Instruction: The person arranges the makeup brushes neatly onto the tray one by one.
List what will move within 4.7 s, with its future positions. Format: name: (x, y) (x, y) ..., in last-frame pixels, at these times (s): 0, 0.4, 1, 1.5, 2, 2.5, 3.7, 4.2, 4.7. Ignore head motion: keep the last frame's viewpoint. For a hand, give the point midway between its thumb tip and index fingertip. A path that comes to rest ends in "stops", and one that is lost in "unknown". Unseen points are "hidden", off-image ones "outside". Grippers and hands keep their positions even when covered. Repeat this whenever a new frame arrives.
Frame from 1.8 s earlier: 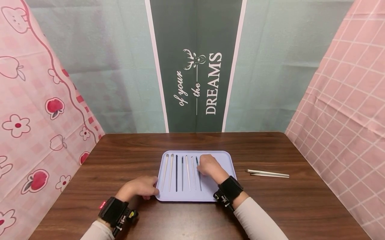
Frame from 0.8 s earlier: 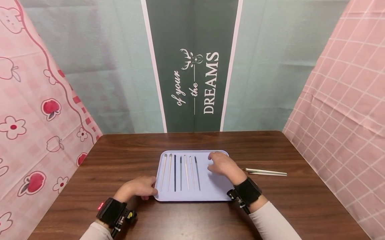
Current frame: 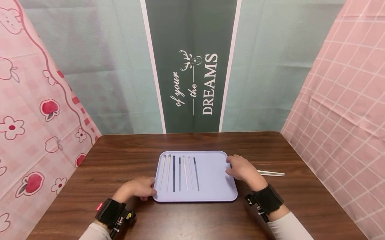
slim white makeup brush: (269, 175) (269, 175) (269, 175) (269, 175) (263, 173) (264, 174) (253, 171) (243, 169) (235, 171)
right hand: (232, 169) (241, 171) (257, 174) (265, 177) (268, 178) (271, 178) (261, 177) (251, 172) (239, 169)

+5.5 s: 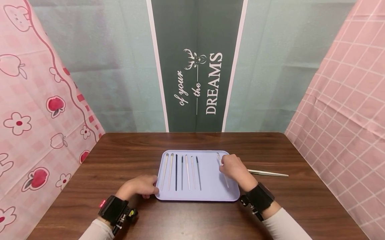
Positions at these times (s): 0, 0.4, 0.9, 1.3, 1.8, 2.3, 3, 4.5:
slim white makeup brush: (223, 170) (218, 170) (214, 169) (210, 171) (207, 171) stops
right hand: (229, 169) (223, 169) (218, 169) (214, 169) (211, 170) (210, 169) (209, 170) (231, 170)

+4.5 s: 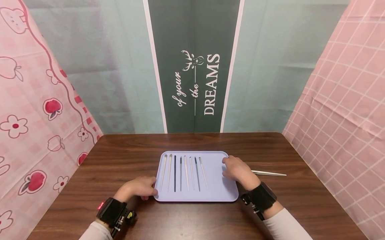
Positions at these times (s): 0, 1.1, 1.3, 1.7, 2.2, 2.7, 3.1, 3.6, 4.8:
dark green makeup brush: (265, 175) (265, 175) (265, 175) (265, 175) (265, 175) (259, 175) (259, 175) (259, 174) (250, 169)
cream makeup brush: (265, 173) (265, 173) (265, 173) (265, 173) (265, 173) (259, 171) (259, 168) (263, 167) (263, 167)
right hand: (229, 170) (251, 173) (255, 173) (261, 177) (264, 178) (266, 177) (268, 176) (267, 176) (253, 170)

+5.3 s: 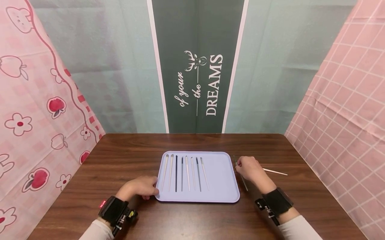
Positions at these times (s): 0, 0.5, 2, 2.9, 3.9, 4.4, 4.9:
dark green makeup brush: (241, 173) (226, 171) (213, 173) stops
right hand: (243, 168) (230, 169) (217, 168) (216, 169) (228, 165) (237, 167) (249, 169)

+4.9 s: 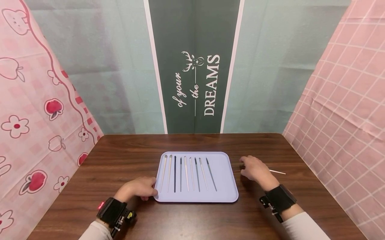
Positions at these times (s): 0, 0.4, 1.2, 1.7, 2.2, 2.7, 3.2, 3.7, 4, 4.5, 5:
cream makeup brush: (273, 171) (273, 171) (262, 167) (263, 169) (261, 166) (252, 165) (243, 164) (234, 167) (227, 168) (220, 168) (218, 170)
right hand: (248, 169) (256, 170) (268, 172) (271, 173) (269, 171) (260, 169) (252, 167) (241, 169) (237, 169) (232, 171) (228, 173)

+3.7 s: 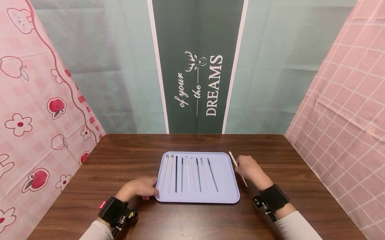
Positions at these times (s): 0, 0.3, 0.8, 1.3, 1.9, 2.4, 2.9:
cream makeup brush: (238, 169) (232, 170) (225, 169) (222, 171) (220, 172) (219, 173) hidden
right hand: (243, 170) (239, 170) (234, 172) (230, 174) stops

